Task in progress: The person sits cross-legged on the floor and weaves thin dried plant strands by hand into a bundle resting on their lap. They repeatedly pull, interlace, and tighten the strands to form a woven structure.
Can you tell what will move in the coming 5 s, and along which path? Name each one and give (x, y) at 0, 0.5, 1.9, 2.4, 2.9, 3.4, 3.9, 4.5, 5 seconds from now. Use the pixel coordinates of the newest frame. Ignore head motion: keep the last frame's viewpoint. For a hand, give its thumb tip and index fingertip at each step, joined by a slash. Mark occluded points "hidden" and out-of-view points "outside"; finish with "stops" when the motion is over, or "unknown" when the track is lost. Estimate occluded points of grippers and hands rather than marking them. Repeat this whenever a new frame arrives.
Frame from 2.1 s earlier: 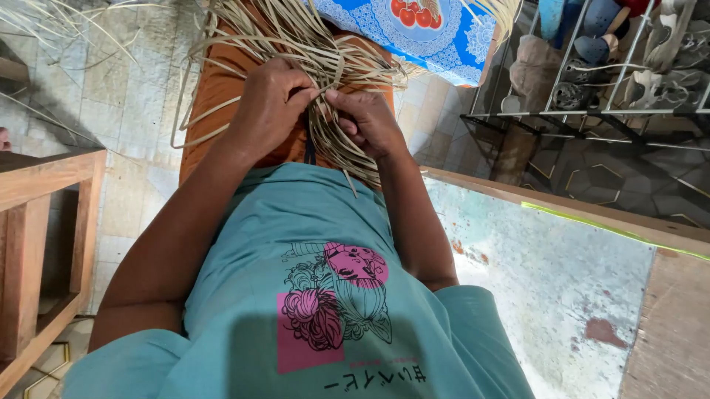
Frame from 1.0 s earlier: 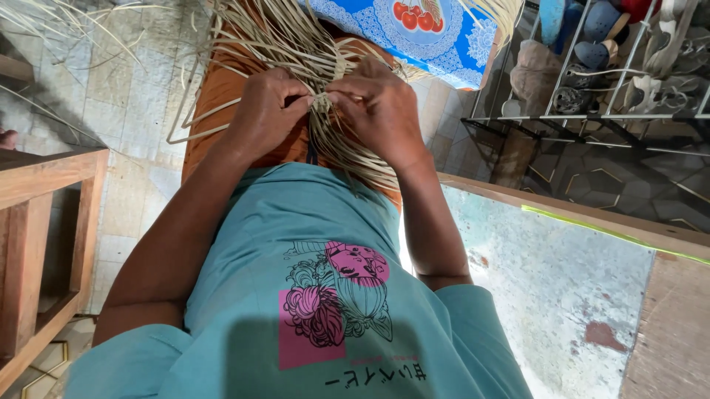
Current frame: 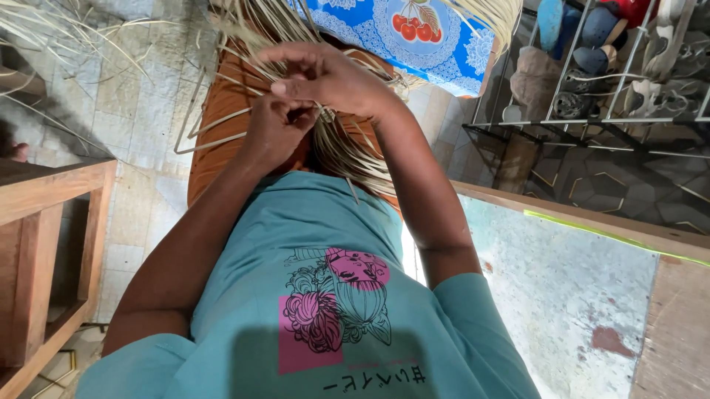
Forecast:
left hand: (315, 111)/(315, 114) (319, 110)/(319, 112) (322, 109)/(323, 115) (325, 111)/(325, 117) (326, 109)/(327, 109) (325, 109)/(324, 114) (324, 104)/(323, 113) (329, 108)/(323, 114) (322, 102)/(316, 120)
right hand: (276, 93)/(252, 61) (311, 101)/(317, 107) (332, 129)/(339, 132) (328, 96)/(342, 115) (319, 99)/(338, 104) (332, 128)/(345, 136) (332, 130)/(343, 132) (322, 83)/(329, 97) (338, 117)/(333, 117)

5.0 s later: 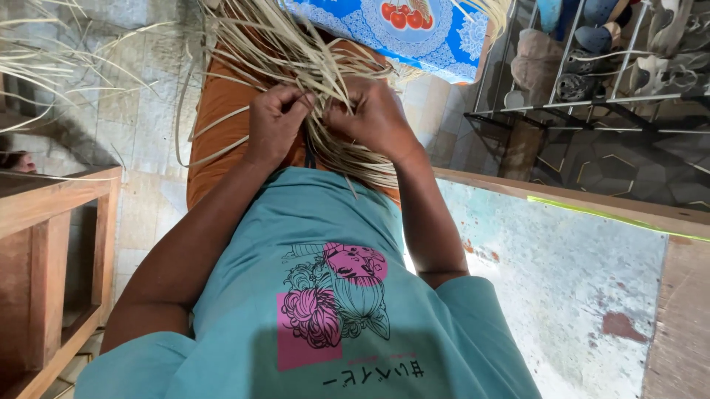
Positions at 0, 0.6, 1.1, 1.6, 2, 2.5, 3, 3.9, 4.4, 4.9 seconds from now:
left hand: (312, 95)/(306, 114) (322, 97)/(321, 110) (316, 102)/(315, 116) (319, 95)/(288, 111) (326, 94)/(324, 98) (324, 95)/(329, 81) (320, 92)/(321, 91) (319, 94)/(316, 88) (314, 94)/(311, 87) (330, 81)/(325, 80)
right hand: (327, 109)/(322, 109) (331, 107)/(346, 114) (326, 114)/(335, 114) (324, 72)/(332, 89) (331, 97)/(318, 81) (328, 94)/(322, 76) (343, 90)/(334, 73) (316, 79)/(326, 76) (328, 103)/(343, 96) (322, 132)/(337, 134)

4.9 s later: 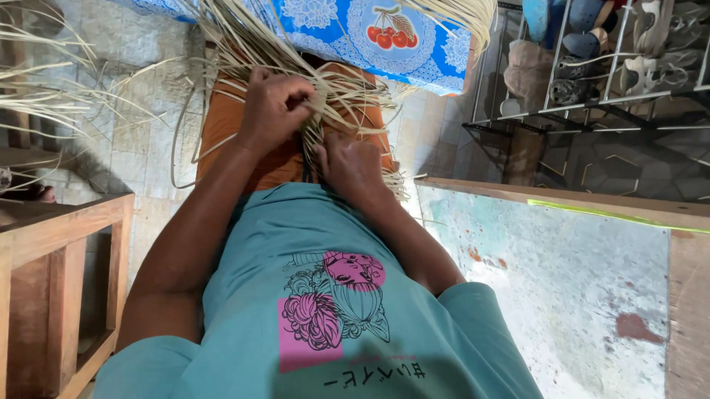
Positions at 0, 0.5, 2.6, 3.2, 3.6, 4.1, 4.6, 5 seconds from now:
woven bundle of dried plant strands: (316, 104) (315, 105) (310, 101) (306, 103) (295, 95) (303, 107) (314, 94) (312, 97)
single dried plant strand: hidden hidden hidden (290, 60) (305, 43) (284, 51) (259, 167) (252, 132)
left hand: (319, 98)/(315, 97) outside/(194, 2) (296, 96)/(291, 121) (311, 95)/(300, 98) (306, 94)/(295, 94) (308, 90)/(295, 113) (322, 94)/(304, 115) (313, 91)/(305, 116)
right hand: (316, 146)/(331, 147) (324, 146)/(332, 153) (326, 6)/(320, 8) (318, 109)/(311, 85) (312, 98)/(299, 84) (275, 79)/(281, 94) (189, 247)/(196, 251) (315, 106)/(342, 131)

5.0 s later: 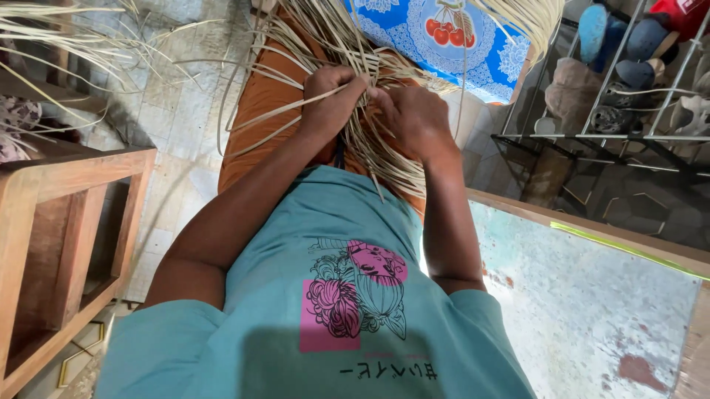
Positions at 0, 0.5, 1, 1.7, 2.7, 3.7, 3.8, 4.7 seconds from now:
woven bundle of dried plant strands: (365, 80) (362, 90) (361, 89) (354, 93) (356, 93) (351, 97) (349, 94) (356, 91)
left hand: (367, 73)/(353, 98) (355, 110)/(349, 110) (354, 87)/(347, 96) (342, 99)/(340, 103) (344, 101)/(346, 100) (348, 100)/(346, 104) (347, 100)/(343, 108) (345, 96)/(344, 102)
right hand: (367, 89)/(388, 120) (358, 98)/(372, 119) (358, 102)/(381, 123) (354, 106)/(363, 120) (350, 123)/(356, 132) (347, 83)/(342, 97) (343, 78)/(342, 97) (341, 111)/(352, 116)

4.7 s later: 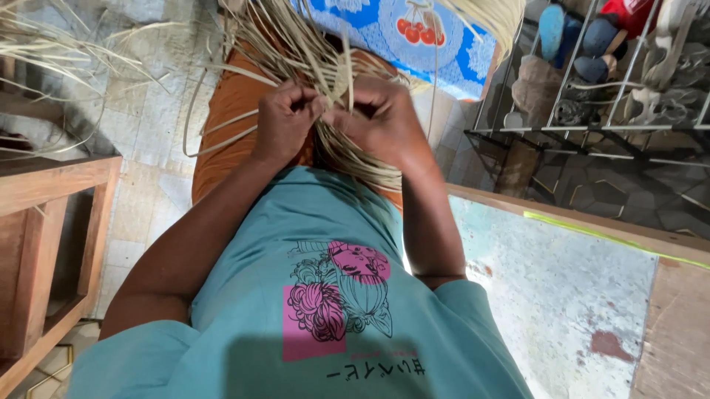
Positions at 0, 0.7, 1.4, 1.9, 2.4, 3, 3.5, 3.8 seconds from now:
left hand: (320, 100)/(319, 106) (327, 103)/(323, 112) (327, 103)/(311, 122) (323, 98)/(322, 108) (326, 96)/(317, 113) (328, 95)/(318, 97) (330, 97)/(303, 107) (322, 93)/(324, 99)
right hand: (317, 115)/(329, 120) (331, 92)/(331, 107) (325, 78)/(322, 83) (327, 121)/(335, 122) (337, 115)/(344, 118) (345, 93)/(341, 84) (358, 67)/(352, 79) (337, 88)/(353, 92)

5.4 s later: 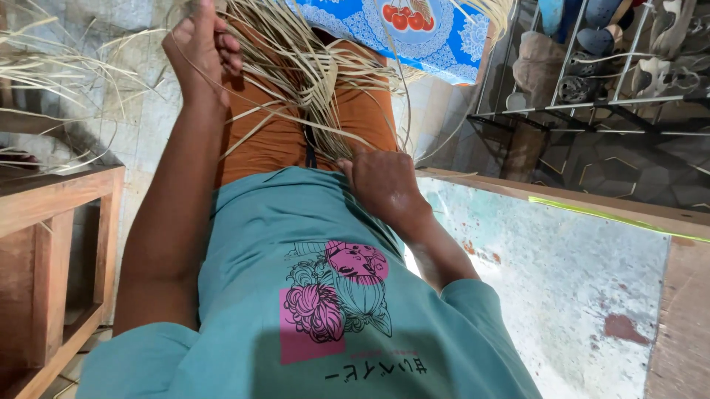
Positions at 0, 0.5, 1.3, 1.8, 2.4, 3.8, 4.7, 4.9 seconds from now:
left hand: outside/(220, 20) (218, 11)/outside (326, 77)/(300, 96) (325, 66)/(321, 71) (318, 77)/(305, 92) (294, 76)/(282, 80) (302, 89)/(301, 93) (302, 90)/(301, 92)
right hand: (338, 161)/(359, 161) (364, 139)/(374, 147) (307, 111)/(317, 123) (326, 82)/(320, 56) (304, 55)/(312, 73) (315, 91)/(348, 111) (313, 99)/(333, 116) (318, 92)/(330, 112)

